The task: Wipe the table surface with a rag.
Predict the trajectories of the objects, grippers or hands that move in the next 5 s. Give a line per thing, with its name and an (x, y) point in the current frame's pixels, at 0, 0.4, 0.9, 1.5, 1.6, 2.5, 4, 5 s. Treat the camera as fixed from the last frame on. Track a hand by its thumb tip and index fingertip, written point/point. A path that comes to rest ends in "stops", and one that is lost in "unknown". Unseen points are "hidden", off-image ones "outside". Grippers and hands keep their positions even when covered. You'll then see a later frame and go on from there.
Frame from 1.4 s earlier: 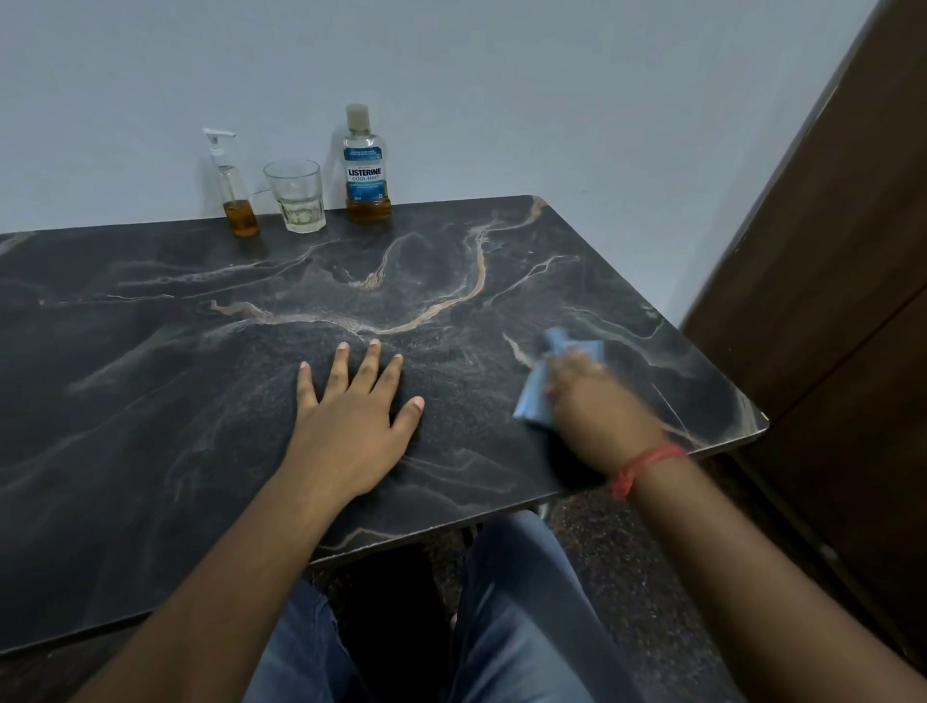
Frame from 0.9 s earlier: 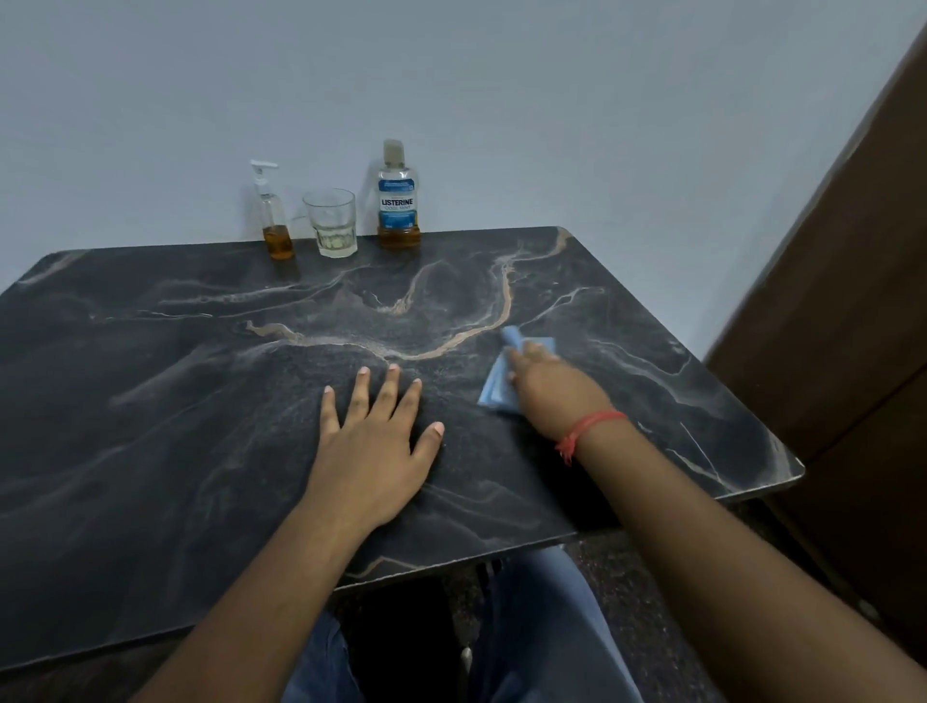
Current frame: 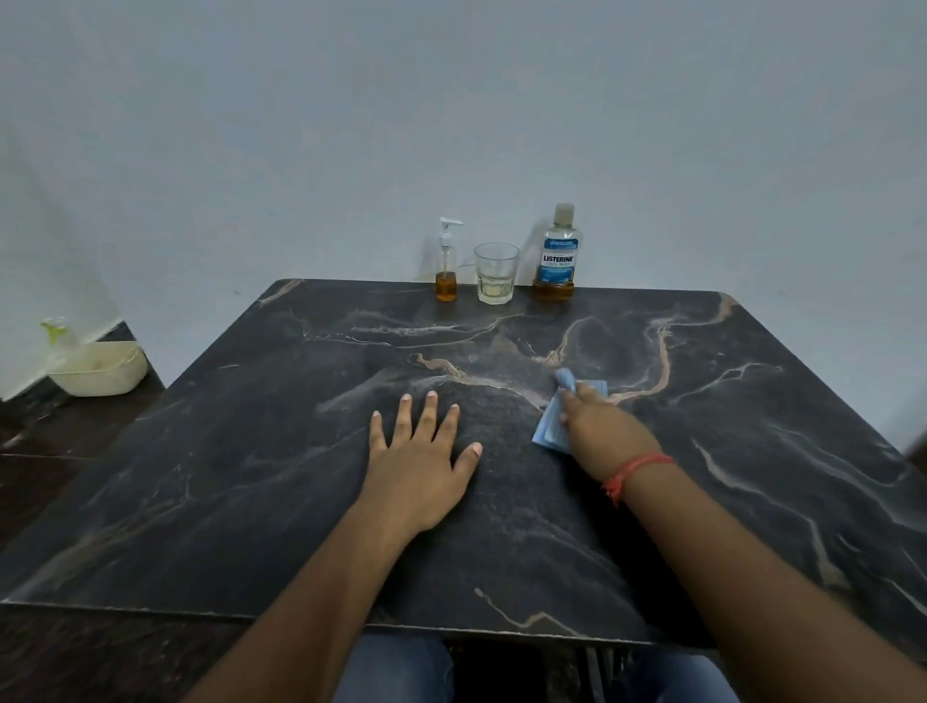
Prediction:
blue folded rag: (565, 413) (514, 433) (660, 416) (767, 446) (723, 458) (531, 477) (386, 294) (375, 295)
left hand: (474, 441)/(454, 398) (476, 442)/(456, 398) (539, 443)/(518, 395) (590, 451)/(566, 404) (595, 453)/(572, 405) (459, 460)/(453, 416) (338, 431)/(336, 397) (341, 430)/(327, 393)
right hand: (571, 411)/(562, 377) (518, 436)/(503, 401) (665, 418)/(659, 392) (764, 447)/(758, 415) (731, 470)/(710, 429) (540, 480)/(516, 434) (386, 294)/(391, 289) (370, 330)/(389, 308)

